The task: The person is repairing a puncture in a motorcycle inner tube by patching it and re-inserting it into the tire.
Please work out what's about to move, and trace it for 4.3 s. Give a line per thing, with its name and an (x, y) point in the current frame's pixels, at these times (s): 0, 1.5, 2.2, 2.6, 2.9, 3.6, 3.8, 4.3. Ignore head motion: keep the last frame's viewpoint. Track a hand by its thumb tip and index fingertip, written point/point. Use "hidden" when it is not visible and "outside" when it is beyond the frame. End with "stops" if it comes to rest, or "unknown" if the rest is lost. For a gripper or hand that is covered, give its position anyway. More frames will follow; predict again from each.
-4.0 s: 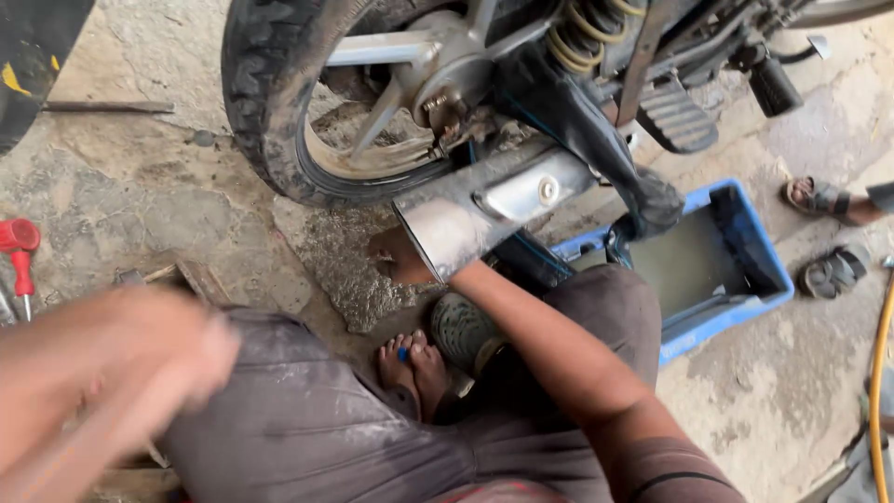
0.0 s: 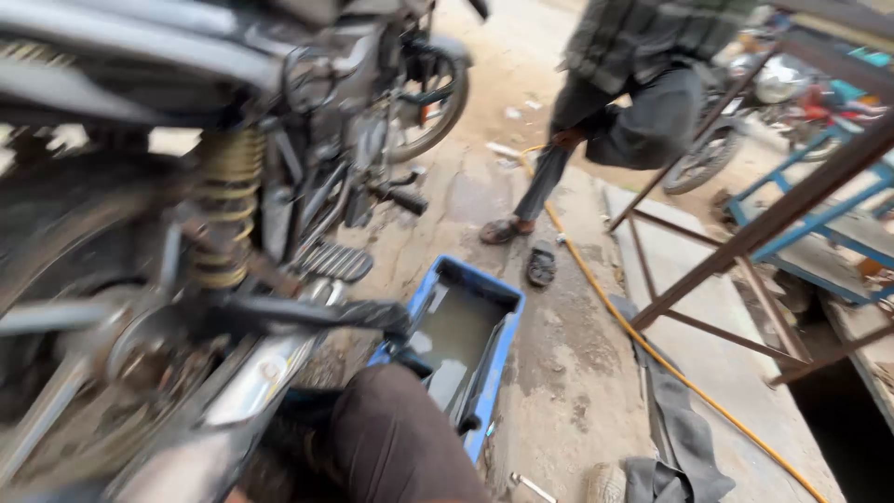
motorcycle rear wheel: (105, 342) (105, 342) (105, 342) (35, 322) (26, 319) (160, 302) (153, 296) (200, 274)
black rubber liner strip: hidden (190, 416) (223, 425) (176, 463) (234, 485) (207, 469) (198, 471) (285, 413)
left hand: (39, 369)/(44, 346) outside outside (16, 430)/outside (13, 459)/outside outside outside (147, 502)/(18, 484)
right hand: (268, 433)/(265, 416) (195, 437)/(223, 423) (237, 435)/(249, 427) (218, 470)/(221, 462) outside (156, 477)/(172, 393) (151, 471)/(163, 429) (288, 428)/(307, 427)

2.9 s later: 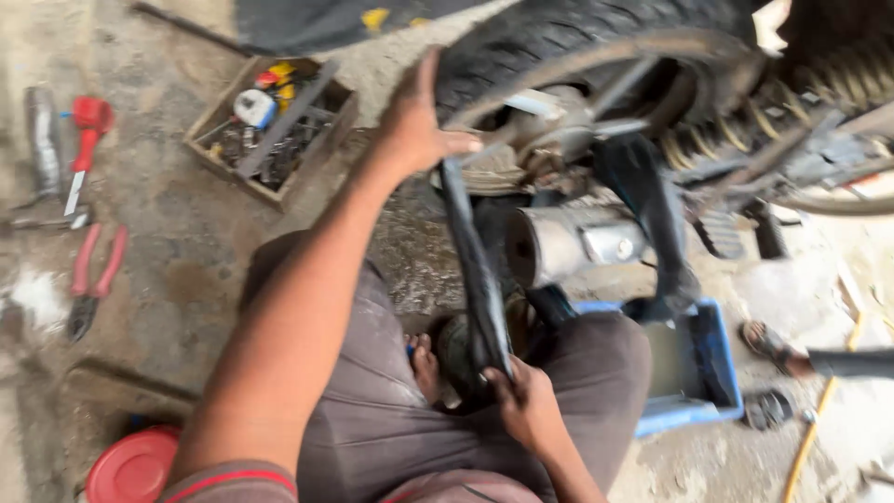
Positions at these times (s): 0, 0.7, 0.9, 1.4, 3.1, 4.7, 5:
motorcycle rear wheel: (580, 98) (592, 157) (594, 150) (616, 169) (550, 143) (535, 155) (543, 144)
black rubber liner strip: (478, 279) (478, 251) (474, 245) (520, 277) (466, 310) (436, 372) (438, 324)
left hand: (476, 146)/(429, 42) (326, 135)/(288, 114) (554, 122)/(495, 137) (483, 240)/(457, 157) (519, 136)/(488, 82) (680, 117)/(654, 104) (458, 184)/(412, 84)
right hand: (487, 375)/(492, 372) (462, 225)/(504, 197) (459, 218)/(477, 206) (504, 288)/(507, 300) (437, 405)/(477, 364) (455, 320)/(466, 312) (497, 246)/(503, 248)

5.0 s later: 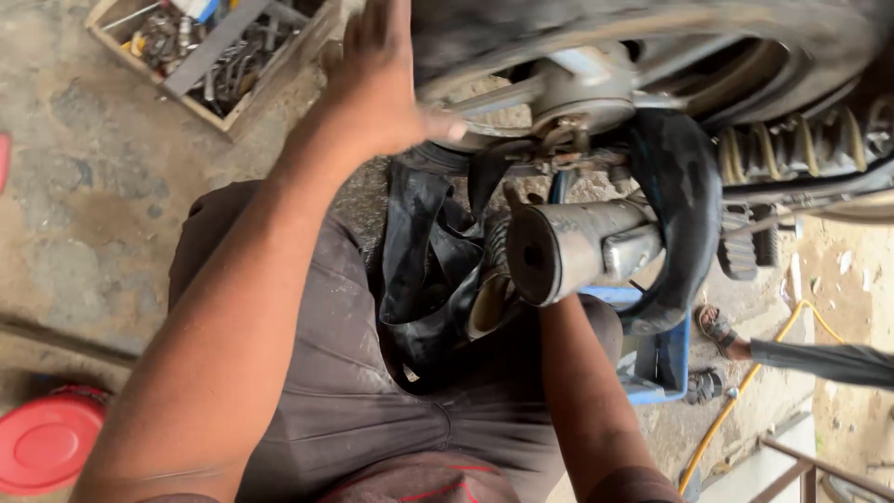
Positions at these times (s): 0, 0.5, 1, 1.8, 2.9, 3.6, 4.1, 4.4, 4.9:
wooden toolbox: (217, 42) (217, 42) (218, 55) (265, 180) (205, 199) stops
motorcycle rear wheel: (601, 70) (575, 140) (456, 166) stops
black rubber liner strip: (426, 272) (467, 294) (449, 294) (321, 263) stops
white and blue tape measure: (198, 7) (198, 7) (213, 92) (231, 190) (191, 163) stops
left hand: (478, 116)/outside (559, 135)/(546, 19) (289, 47)/outside (268, 213)/(223, 169) (251, 170)/(213, 174) (285, 202)/(274, 178) (245, 213)/(246, 202) (253, 218)/(217, 162) (258, 179)/(224, 160)
right hand: (499, 193)/(503, 195) (481, 267)/(491, 249) (454, 317)/(459, 287) (637, 284)/(627, 277) (642, 296)/(625, 292) (644, 293)/(631, 298) (660, 292)/(640, 296) (661, 299)/(645, 297) (664, 288)/(639, 293)

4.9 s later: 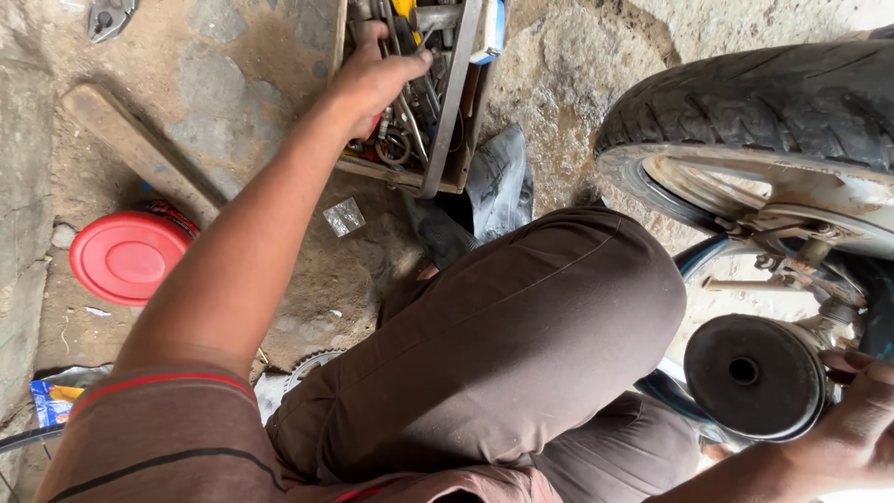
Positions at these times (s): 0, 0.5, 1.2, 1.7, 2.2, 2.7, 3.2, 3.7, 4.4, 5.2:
left hand: (424, 65)/(387, 26) (493, 101)/(472, 58) outside (409, 25)/(412, 12) (396, 133)/(405, 94) (428, 102)/(432, 103) (385, 88)/(394, 87) (327, 82)/(380, 81) (410, 87)/(409, 59) (401, 116)/(431, 97)
right hand: (887, 382)/(833, 369) (879, 399)/(842, 386) (891, 376)/(853, 362) (808, 348)/(845, 360) (888, 366)/(846, 352) outside/(839, 356) (885, 352)/(845, 348) (882, 348)/(831, 345) (892, 364)/(843, 361) (878, 364)/(839, 358)

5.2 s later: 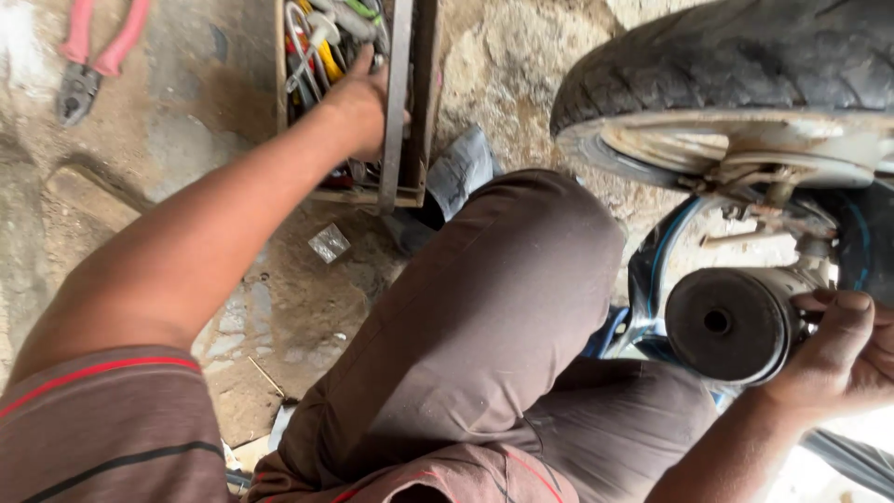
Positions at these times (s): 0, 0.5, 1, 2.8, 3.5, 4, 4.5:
small tube valve stem: hidden hidden hidden (377, 117) (308, 52) hidden hidden
left hand: (368, 135)/(397, 114) (320, 139)/(355, 124) (378, 43)/(407, 32) (371, 115)/(384, 97) (330, 62)/(338, 52) (350, 129)/(371, 127) (306, 150)/(313, 126)
right hand: (847, 319)/(812, 318) (854, 322)/(809, 320) (855, 334)/(807, 330) (766, 307)/(807, 317) unknown

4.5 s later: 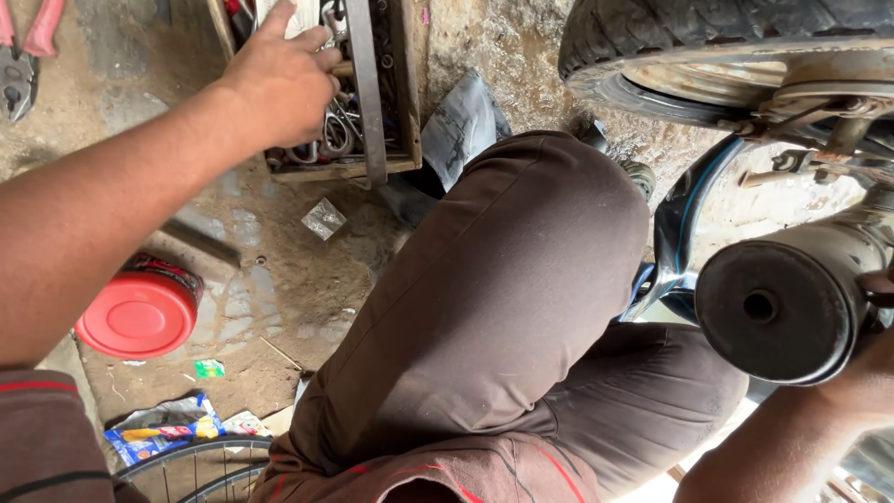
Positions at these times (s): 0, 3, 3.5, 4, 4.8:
small tube valve stem: hidden (224, 126) (334, 183) (543, 333) (557, 328)
left hand: (296, 128)/(303, 100) (238, 122)/(241, 101) (337, 206)/(348, 158) (507, 351)/(517, 329) (532, 349)/(535, 341)

